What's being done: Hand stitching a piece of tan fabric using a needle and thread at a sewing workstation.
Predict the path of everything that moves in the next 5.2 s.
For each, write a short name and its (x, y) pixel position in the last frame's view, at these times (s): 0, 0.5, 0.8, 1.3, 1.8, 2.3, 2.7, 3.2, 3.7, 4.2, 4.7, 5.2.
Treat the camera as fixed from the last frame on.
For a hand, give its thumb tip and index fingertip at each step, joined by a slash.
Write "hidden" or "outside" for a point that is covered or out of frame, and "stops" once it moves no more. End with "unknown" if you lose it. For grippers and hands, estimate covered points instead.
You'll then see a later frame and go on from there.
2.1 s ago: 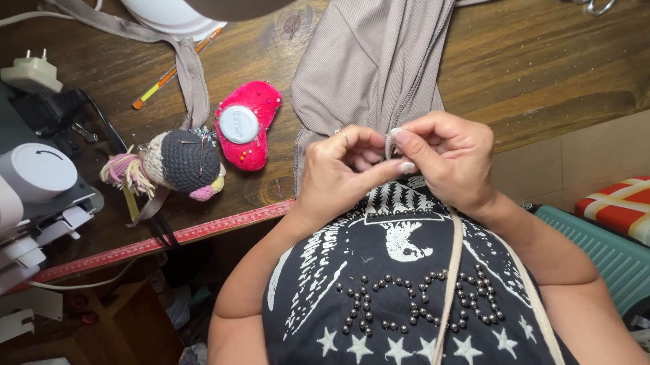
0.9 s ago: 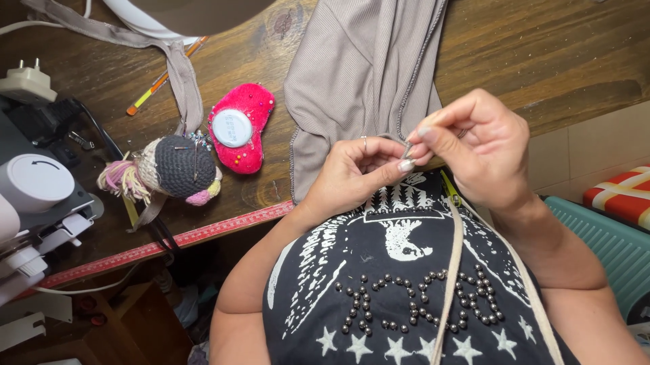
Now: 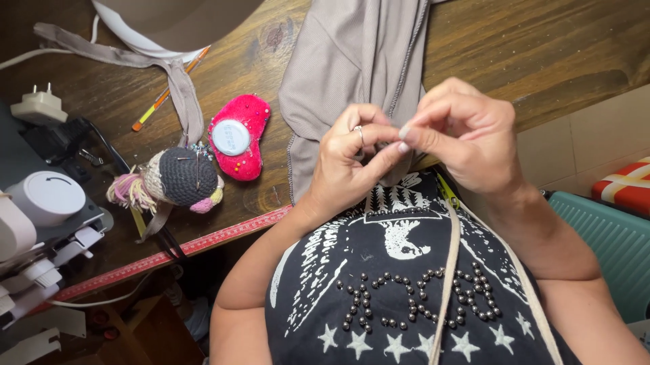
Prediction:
tan ribbed fabric garment: (353, 66) (364, 61) (365, 54) (361, 50) (365, 44) (359, 74) stops
yellow-green thread snips: (446, 189) (472, 209) (506, 226) (435, 140) (427, 131) hidden hidden hidden outside outside hidden hidden
sewing needle with thread: (400, 136) (420, 124) (424, 120) (412, 117) (489, 101) (575, 82) outside (615, 21) (627, 25) (639, 29) outside hidden
left hand: (408, 148)/(407, 131) (411, 128)/(410, 113) (412, 132)/(392, 114) (398, 124)/(403, 114) (389, 118)/(392, 103) (568, 123)/(554, 105) (648, 68)/(620, 68) (629, 26)/(622, 22) outside (515, 10)/(518, 8) outside outside
right hand: (401, 126)/(414, 123) (448, 221)/(451, 203) (508, 246)/(516, 199) (423, 149)/(458, 170) (432, 131)/(437, 164) (543, 123)/(535, 110) outside/(644, 66) (615, 21)/(610, 22) outside (645, 29)/outside outside outside

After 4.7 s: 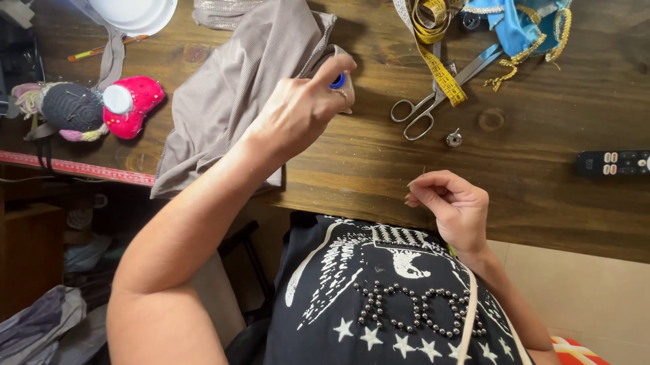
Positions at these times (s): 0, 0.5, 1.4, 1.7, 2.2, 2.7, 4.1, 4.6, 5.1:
cone of cream thread: (342, 89) (313, 62) stops
sewing needle with thread: (424, 172) hidden hidden (286, 93) (335, 97) hidden (283, 142) stops
left hand: (343, 93)/(335, 101) (333, 12)/(336, 13) (232, 74)/(249, 61) (259, 143)/(270, 139) (220, 159)/(236, 162) (249, 149)/(263, 138) (272, 150)/(282, 133) stops
right hand: (415, 189)/(416, 184) (392, 149)/(393, 142) (318, 63)/(320, 64) (295, 83)/(292, 83) (340, 92)/(348, 73) (332, 129)/(318, 126) (289, 143)/(288, 143) stops

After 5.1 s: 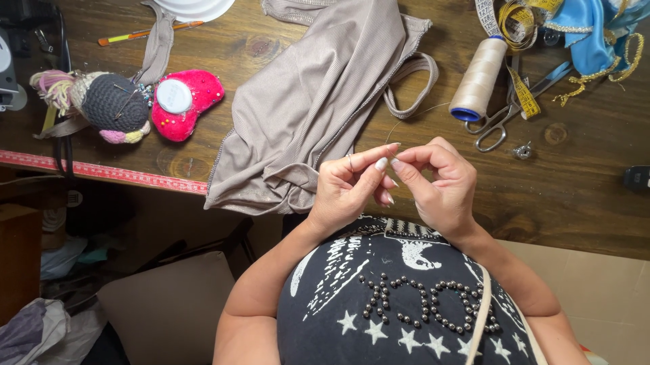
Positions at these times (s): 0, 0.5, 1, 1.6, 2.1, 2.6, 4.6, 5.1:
sewing needle with thread: (392, 158) (394, 156) (397, 154) (398, 155) (405, 136) (423, 133) (458, 57) (468, 63)
left hand: (383, 164)/(394, 145) (383, 164)/(393, 143) (384, 164)/(393, 144) (382, 164)/(398, 150) (390, 139)/(395, 134) (419, 139)/(411, 140) (450, 74)/(446, 71) (475, 110)/(472, 91)
right hand: (394, 159)/(400, 157) (398, 158)/(402, 157) (402, 156)/(403, 158) (398, 158)/(403, 160) (501, 109)/(510, 109) (480, 53)/(483, 54) unknown

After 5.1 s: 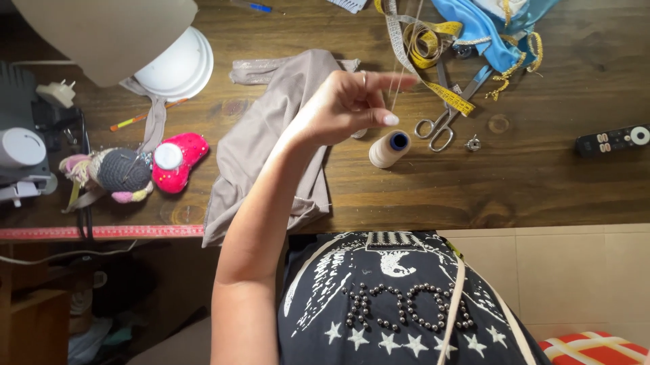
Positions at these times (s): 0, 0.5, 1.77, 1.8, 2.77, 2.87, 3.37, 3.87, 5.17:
yellow-green thread snips: (452, 248) (452, 248) (403, 102) (401, 102) (423, 247) stops
sewing needle with thread: (378, 87) (386, 89) (390, 43) (391, 43) (404, 79) (402, 92) (383, 117) (373, 111) (411, 126)
left hand: (397, 119)/(390, 106) (390, 89)/(392, 85) (380, 43)/(386, 40) (380, 43)/(385, 38) (383, 78)/(384, 76) (386, 83)/(389, 82) (367, 81)/(374, 74) (362, 106)/(367, 101) (405, 134)/(403, 133)

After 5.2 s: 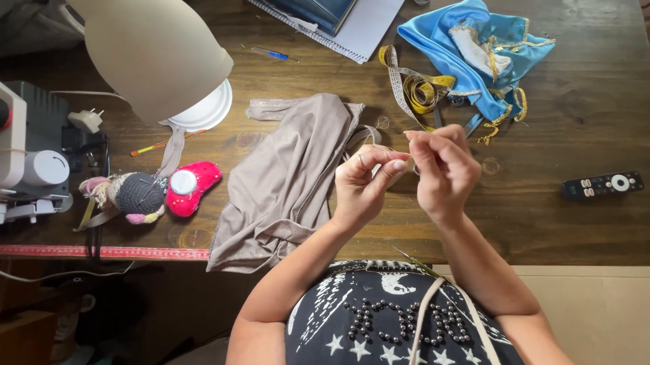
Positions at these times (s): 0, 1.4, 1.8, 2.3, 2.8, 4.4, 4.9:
sewing needle with thread: (409, 155) (401, 180) (401, 184) (388, 193) (394, 217) hidden (315, 227)
left hand: (404, 161)/(402, 161) (374, 142)/(390, 143) (379, 148)/(393, 148) (357, 163)/(370, 161) (350, 187)/(360, 184) (323, 237)/(308, 242) (304, 213)/(300, 190)
right hand: (415, 140)/(412, 132) (392, 191)/(414, 181) (406, 196)/(432, 192) (395, 185)/(394, 187) (395, 213)/(397, 218) unknown

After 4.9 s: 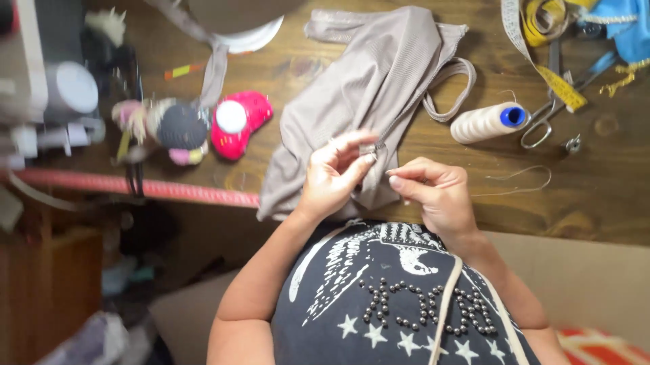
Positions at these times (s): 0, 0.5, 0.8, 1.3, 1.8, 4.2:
tan ribbed fabric garment: (350, 101) (351, 92) (351, 85) (351, 85) (351, 83) (349, 93)
sewing needle with thread: (386, 173) (366, 153) (370, 152) (369, 154) (368, 161) hidden
left hand: (375, 157)/(372, 129) (355, 139)/(363, 128) (357, 138)/(366, 131) (356, 151)/(365, 141) (357, 158)/(366, 147) (365, 172)/(373, 153)
right hand: (391, 178)/(396, 171) (366, 158)/(373, 155) (369, 159)/(374, 156) (368, 159)/(373, 155) (366, 164)/(371, 162) unknown

